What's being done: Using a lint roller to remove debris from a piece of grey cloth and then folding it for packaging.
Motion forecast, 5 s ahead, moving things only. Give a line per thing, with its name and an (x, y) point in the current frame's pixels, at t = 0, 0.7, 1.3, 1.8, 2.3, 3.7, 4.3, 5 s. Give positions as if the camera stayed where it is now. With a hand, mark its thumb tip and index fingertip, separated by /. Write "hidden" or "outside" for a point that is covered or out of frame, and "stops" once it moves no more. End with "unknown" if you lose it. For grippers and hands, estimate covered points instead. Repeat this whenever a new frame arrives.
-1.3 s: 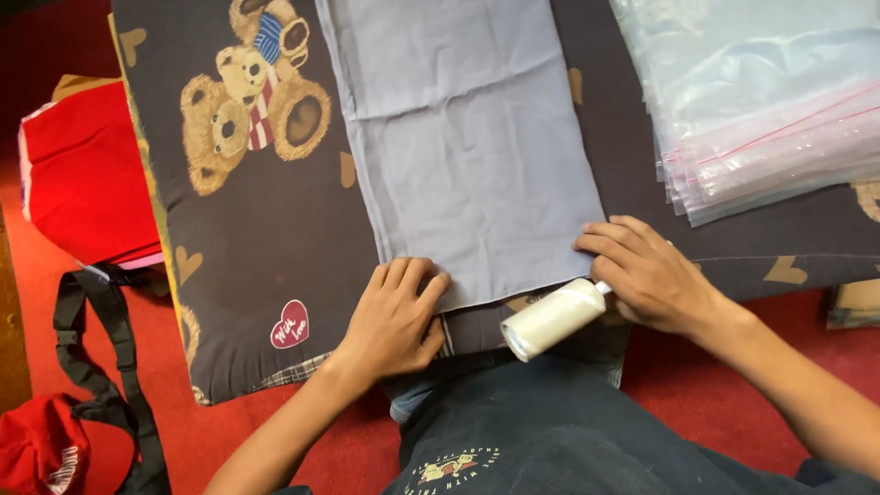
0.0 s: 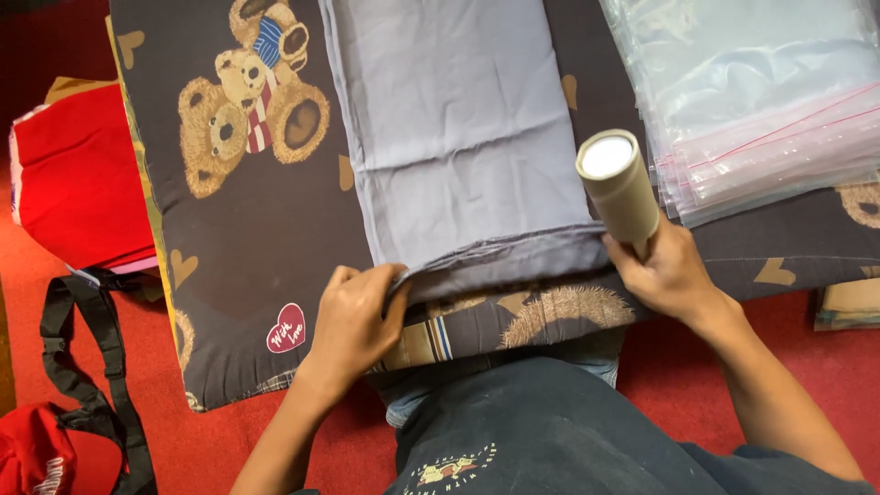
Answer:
lint roller: (619, 193) (617, 159) (578, 159) (596, 163) (575, 250) (508, 262) (452, 252) (411, 294)
left hand: (400, 288)/(409, 277) (395, 256)/(394, 250) (399, 260)/(378, 259) (399, 272)/(380, 270) (434, 273)/(427, 241) (458, 326)/(459, 309) (450, 329)/(443, 296) (365, 358)/(341, 327)
right hand: (609, 243)/(620, 229) (606, 215)/(622, 201) (589, 211)/(613, 210) (594, 222)/(618, 221) (603, 313)/(607, 291) (543, 316)/(546, 309) (508, 282)/(511, 275) (469, 302)/(476, 298)

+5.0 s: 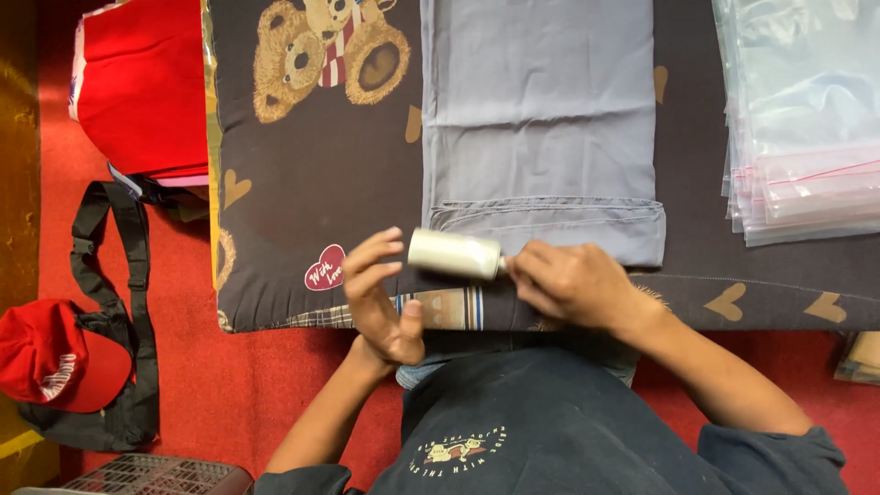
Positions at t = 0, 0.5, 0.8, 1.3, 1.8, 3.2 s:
grey cloth: (540, 131) (540, 131) (540, 131) (540, 131) (553, 106) (553, 161)
lint roller: (461, 256) (564, 254) (644, 233) (631, 262) (568, 262) (649, 240)
left hand: (418, 304)/(398, 270) (507, 258)/(508, 206) (522, 266)/(512, 205) (486, 275)/(520, 225) (486, 256)/(510, 206) (459, 285)/(463, 274)
right hand: (517, 275)/(526, 272) (592, 304)/(596, 296) (658, 294)/(663, 291) (643, 293)/(672, 282) (636, 261)/(631, 255) (641, 303)/(657, 295)

